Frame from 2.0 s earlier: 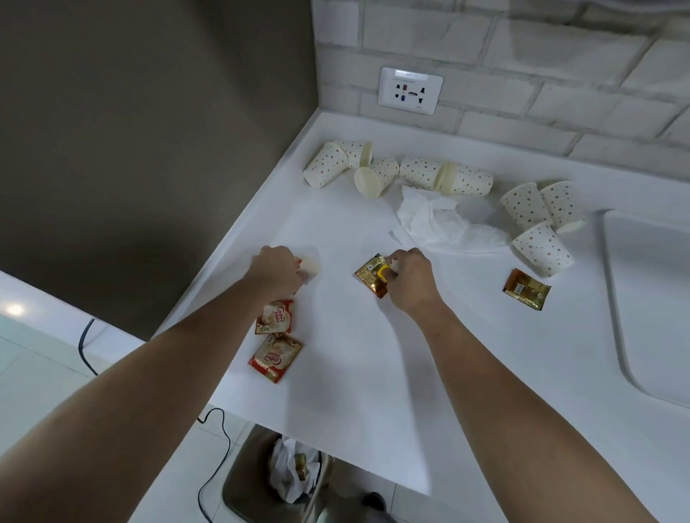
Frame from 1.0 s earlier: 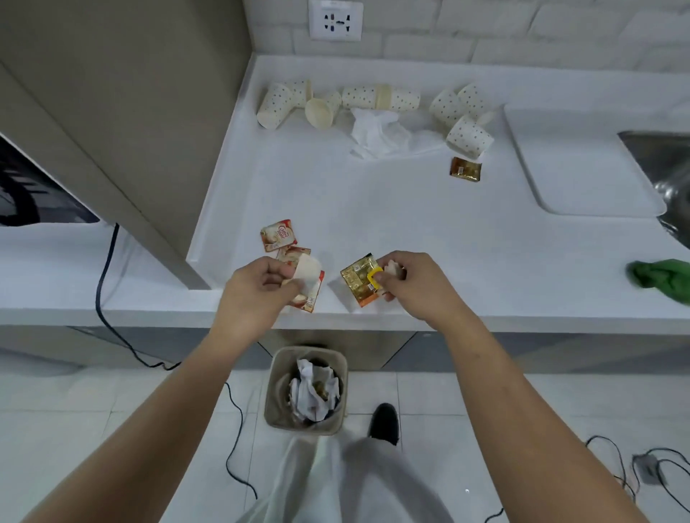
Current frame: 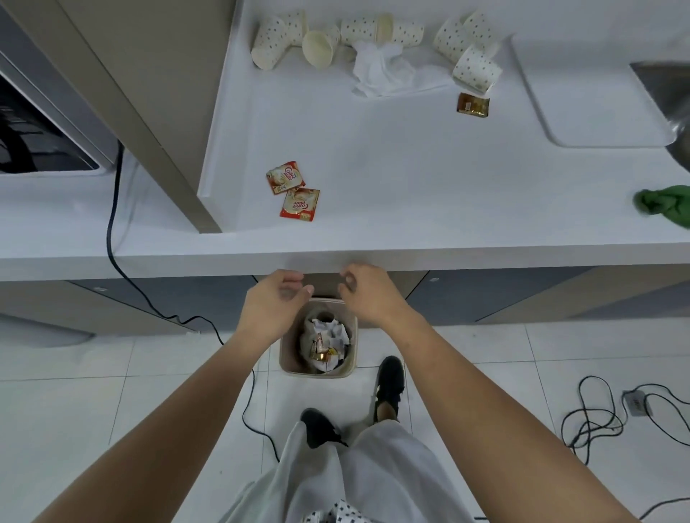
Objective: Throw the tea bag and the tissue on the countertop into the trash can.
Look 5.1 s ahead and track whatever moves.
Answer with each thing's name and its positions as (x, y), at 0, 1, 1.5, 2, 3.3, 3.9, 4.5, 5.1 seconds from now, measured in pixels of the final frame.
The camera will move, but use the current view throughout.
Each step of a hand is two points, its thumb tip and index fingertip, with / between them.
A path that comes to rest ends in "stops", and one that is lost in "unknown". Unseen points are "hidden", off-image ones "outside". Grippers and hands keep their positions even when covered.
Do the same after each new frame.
gold and brown foil tea packet: (472, 105) (471, 100) (457, 117) (434, 121) (292, 178) (305, 203) (296, 259) (320, 342)
red and cream sachet: (285, 177) (285, 177) (285, 177) (285, 177) (290, 165) (305, 181) (303, 232) hidden
red and cream sachet: (300, 204) (300, 204) (300, 204) (300, 204) (338, 186) (378, 174) (347, 258) hidden
left hand: (310, 285)/(302, 277) (404, 105)/(399, 99) (412, 103)/(406, 96) (402, 110)/(394, 108) (289, 148)/(282, 157) (312, 182)/(304, 184) (305, 241)/(297, 213) (313, 302)/(291, 283)
right hand: (342, 284)/(342, 277) (488, 107)/(484, 96) (475, 117)/(478, 107) (447, 115)/(451, 103) (348, 184)/(346, 169) (389, 167)/(384, 160) (352, 247)/(346, 245) (341, 293)/(341, 276)

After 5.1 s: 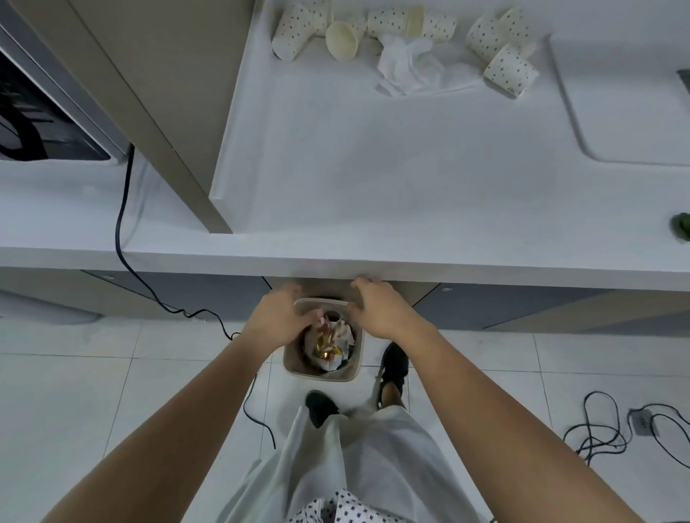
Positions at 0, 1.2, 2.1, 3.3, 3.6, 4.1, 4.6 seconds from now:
crumpled white tissue: (455, 78) (455, 78) (455, 78) (441, 33) (430, 31) (387, 29) (379, 38)
crumpled white tissue: (406, 65) (406, 65) (406, 65) (406, 65) (406, 65) (402, 48) (400, 72)
left hand: (322, 310)/(300, 287) (371, 117)/(361, 108) (440, 52)/(425, 43) (439, 36)/(422, 3) (445, 44)/(455, 6) (380, 26)/(386, 17) (373, 30)/(377, 26)
right hand: (351, 303)/(352, 284) (429, 129)/(418, 127) (463, 69)/(456, 61) (469, 41)/(465, 34) (444, 22)/(439, 21) (417, 70)/(407, 43) (427, 83)/(411, 76)

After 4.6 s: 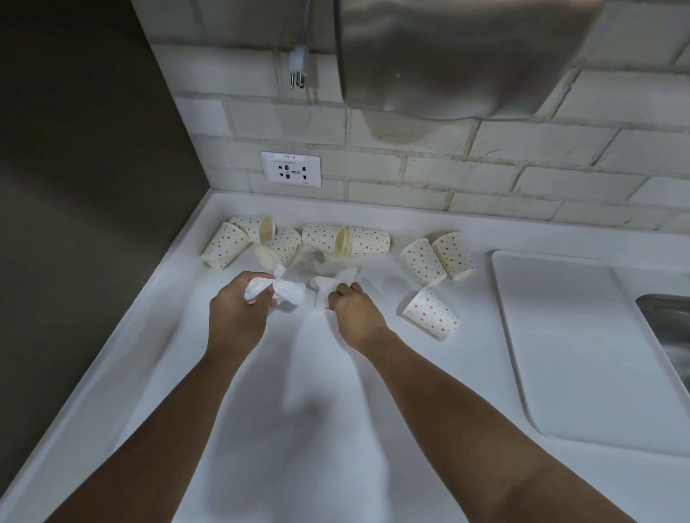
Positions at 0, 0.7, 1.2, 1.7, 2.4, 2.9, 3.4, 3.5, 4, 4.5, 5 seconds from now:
crumpled white tissue: (277, 289) (271, 295) (262, 297) (282, 282) (294, 272) (270, 269) (229, 333) (217, 365) outside outside outside
crumpled white tissue: (332, 284) (363, 290) (302, 277) (310, 279) (320, 283) (314, 265) (303, 301) (295, 326) outside outside outside
small tea bag with yellow tag: (314, 260) (314, 260) hidden hidden hidden hidden (281, 331) (270, 365) outside hidden hidden
left hand: (267, 286)/(273, 282) (265, 287)/(266, 291) (257, 290)/(256, 291) (271, 276)/(265, 263) (281, 263)/(277, 265) (256, 262)/(260, 262) (212, 330)/(210, 323) (199, 367)/(198, 356) outside outside outside
right hand: (349, 310)/(335, 298) (373, 312)/(366, 288) (313, 282)/(312, 270) (331, 285)/(318, 273) (327, 287)/(323, 280) (319, 270)/(320, 266) (291, 323)/(293, 329) (282, 353)/(281, 361) outside outside outside

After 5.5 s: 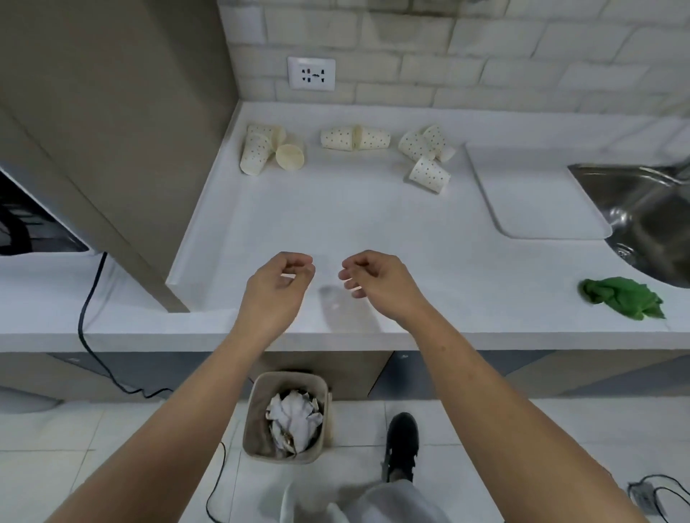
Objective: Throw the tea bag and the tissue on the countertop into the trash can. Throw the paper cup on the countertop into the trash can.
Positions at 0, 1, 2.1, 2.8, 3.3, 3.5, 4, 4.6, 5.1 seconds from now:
polka-dot paper cup: (429, 175) (416, 176) (359, 170) (348, 184) (336, 206) (325, 224) (279, 308) (263, 387) (290, 416)
polka-dot paper cup: (415, 147) (415, 147) (415, 147) (401, 152) (402, 184) (397, 208) (358, 300) (312, 386) (304, 409)
left hand: (307, 263)/(312, 259) (407, 154)/(406, 152) (399, 130)/(382, 143) (392, 137)/(359, 147) (372, 149)/(353, 164) (357, 172)/(341, 179) (305, 270)/(277, 263) (281, 382)/(238, 364) (282, 348)/(269, 337)
right hand: (353, 267)/(345, 269) (435, 161)/(445, 138) (407, 154)/(407, 137) (416, 155)/(402, 132) (412, 165)/(418, 149) (412, 185)/(418, 163) (368, 291)/(374, 257) (304, 402)/(318, 358) (330, 360)/(325, 345)

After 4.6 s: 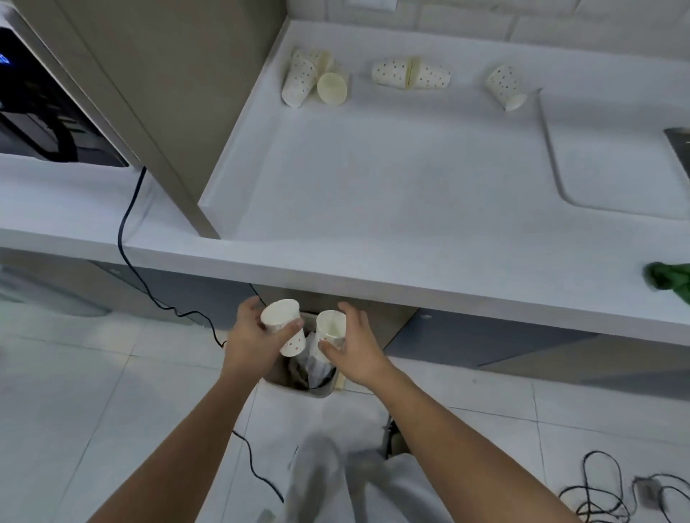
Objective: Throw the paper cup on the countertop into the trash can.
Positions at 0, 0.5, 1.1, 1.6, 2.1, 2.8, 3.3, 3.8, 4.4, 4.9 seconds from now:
polka-dot paper cup: (284, 326) (306, 356) (306, 356) hidden hidden hidden hidden hidden hidden hidden
polka-dot paper cup: (330, 332) (320, 353) (320, 353) hidden hidden hidden hidden hidden hidden hidden
polka-dot paper cup: (506, 87) (506, 87) (506, 87) (508, 82) (482, 83) (385, 80) (377, 83) (380, 109) (278, 264) (280, 331)
polka-dot paper cup: (431, 75) (431, 75) (431, 75) (431, 75) (431, 75) (420, 67) (442, 81) (462, 105) (347, 274) (315, 334)
left hand: (301, 320)/(261, 298) (305, 286)/(293, 274) (393, 159)/(387, 149) (426, 101)/(422, 93) (436, 86)/(416, 79) (411, 54)/(389, 62) (400, 59)/(374, 67) (403, 95)/(372, 99) (304, 258)/(288, 232) (292, 317)/(271, 285)
right hand: (322, 343)/(339, 304) (353, 306)/(349, 291) (479, 150)/(485, 133) (502, 96)/(538, 70) (481, 89)/(495, 87) (423, 77)/(430, 36) (436, 82)/(448, 62) (451, 100)/(476, 66) (332, 284)/(362, 239) (310, 333)/(338, 298)

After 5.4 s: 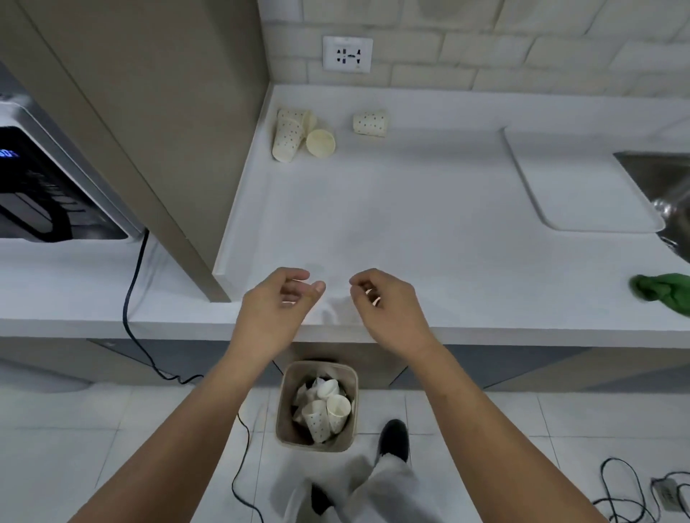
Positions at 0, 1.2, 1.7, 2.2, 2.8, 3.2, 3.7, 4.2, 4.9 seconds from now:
polka-dot paper cup: (370, 124) (370, 124) (364, 120) (369, 122) (394, 138) (390, 220) (348, 335) (330, 383) (334, 409)
polka-dot paper cup: (320, 141) (327, 134) (332, 125) (329, 129) (335, 156) (318, 234) (290, 337) (296, 389) (307, 418)
left hand: (320, 284)/(310, 277) (341, 152)/(312, 127) (344, 127)/(321, 108) (341, 124)/(314, 104) (348, 142)/(317, 128) (334, 212)/(301, 187) (307, 316)/(283, 283) (314, 389)/(286, 346) (315, 318)/(294, 287)
right hand: (356, 287)/(350, 285) (379, 146)/(376, 136) (375, 132)/(373, 102) (381, 137)/(369, 109) (385, 146)/(409, 118) (380, 199)/(401, 174) (333, 320)/(348, 285) (324, 386)/(338, 345) (339, 307)/(332, 302)

